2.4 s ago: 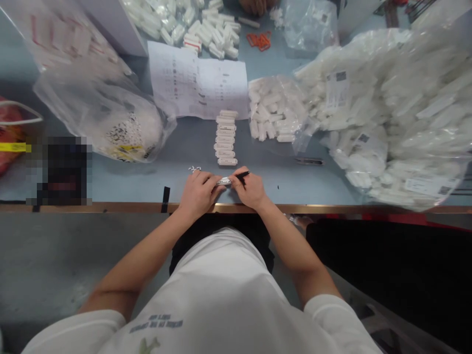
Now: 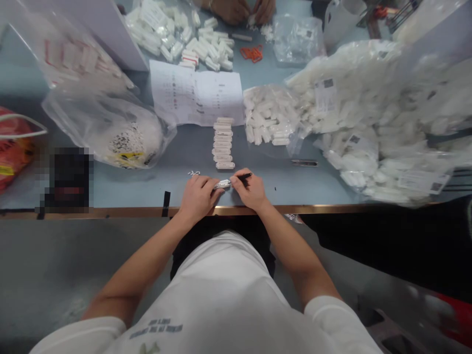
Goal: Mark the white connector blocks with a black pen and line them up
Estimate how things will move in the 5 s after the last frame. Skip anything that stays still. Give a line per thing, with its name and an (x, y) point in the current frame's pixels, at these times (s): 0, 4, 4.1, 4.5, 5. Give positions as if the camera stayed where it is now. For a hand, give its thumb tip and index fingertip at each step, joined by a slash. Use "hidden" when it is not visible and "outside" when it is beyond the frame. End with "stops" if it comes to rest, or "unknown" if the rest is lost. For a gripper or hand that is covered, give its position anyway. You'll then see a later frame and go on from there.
black pen: (243, 177) (253, 171) stops
right hand: (232, 177)/(233, 180) (243, 169)/(241, 175) stops

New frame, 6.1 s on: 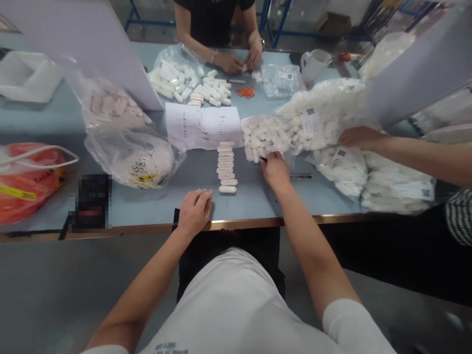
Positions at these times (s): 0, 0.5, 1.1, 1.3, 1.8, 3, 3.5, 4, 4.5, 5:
black pen: (264, 159) (268, 164) (265, 197) (247, 203) (243, 204) (238, 205) (238, 205) (239, 207) (226, 210) (245, 198)
white connector block: hidden hidden (248, 198) (232, 202) (227, 202) stops
left hand: (209, 200)/(212, 193) (207, 198)/(210, 191) (189, 193)/(191, 190) (195, 194)/(197, 188) (199, 198)/(208, 194) (194, 196)/(198, 194) (212, 199)/(211, 198) (218, 203)/(215, 203) (221, 202)/(220, 208) (210, 198)/(212, 196)
right hand: (264, 160)/(264, 156) (268, 165)/(267, 158) (257, 197)/(255, 195) (245, 205)/(239, 202) (240, 204)/(235, 200) (233, 204)/(230, 200) (233, 205)/(230, 201) (235, 204)/(228, 202) (226, 209)/(219, 206) (244, 197)/(238, 194)

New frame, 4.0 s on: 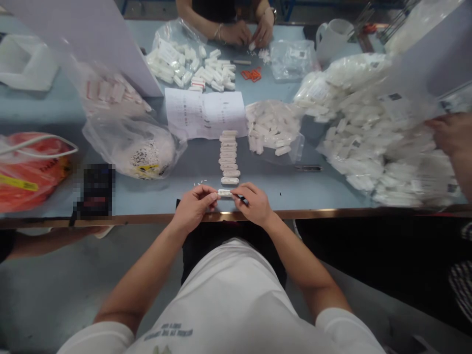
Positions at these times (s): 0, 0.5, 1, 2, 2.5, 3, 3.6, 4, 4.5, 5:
black pen: (240, 199) (227, 201) (247, 190) hidden hidden hidden (248, 184) (239, 187) (238, 190) (232, 191)
right hand: (236, 196)/(229, 194) (227, 201)/(220, 197) (246, 188)/(240, 186) (227, 193)/(225, 192) (225, 193)/(225, 195) (228, 200)/(221, 194) (242, 180)/(235, 180) (229, 186)/(230, 188) (227, 188)/(227, 190) (225, 190)/(224, 193)

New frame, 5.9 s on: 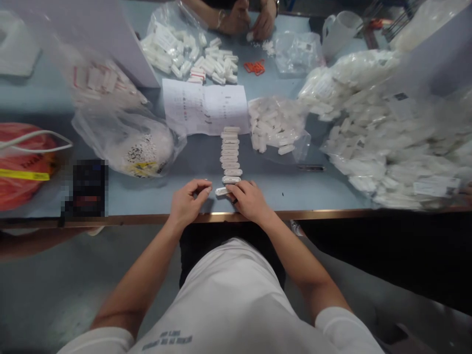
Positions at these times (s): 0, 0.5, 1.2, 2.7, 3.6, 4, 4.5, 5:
left hand: (210, 189)/(209, 185) (217, 190)/(215, 189) (220, 189)/(221, 189) (220, 191)/(223, 192) (216, 197)/(223, 193) (216, 197)/(224, 194) (216, 195)/(223, 193) (201, 183)/(202, 182)

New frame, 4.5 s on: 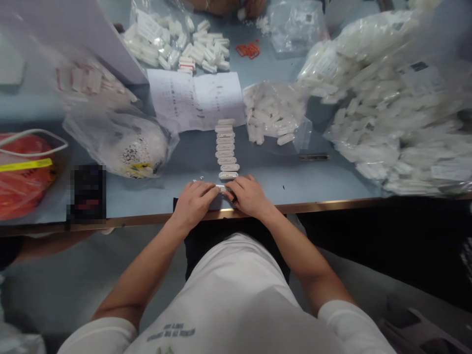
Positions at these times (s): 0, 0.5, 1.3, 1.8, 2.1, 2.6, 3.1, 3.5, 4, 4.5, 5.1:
left hand: (212, 193)/(220, 190) (196, 182)/(198, 180) (198, 178)/(199, 180) (209, 186)/(213, 184) (210, 188)/(213, 187) (218, 186)/(220, 185) (218, 190)/(221, 189) (217, 189)/(221, 187) (220, 191)/(222, 192) (212, 189)/(218, 184) (214, 193)/(220, 189)

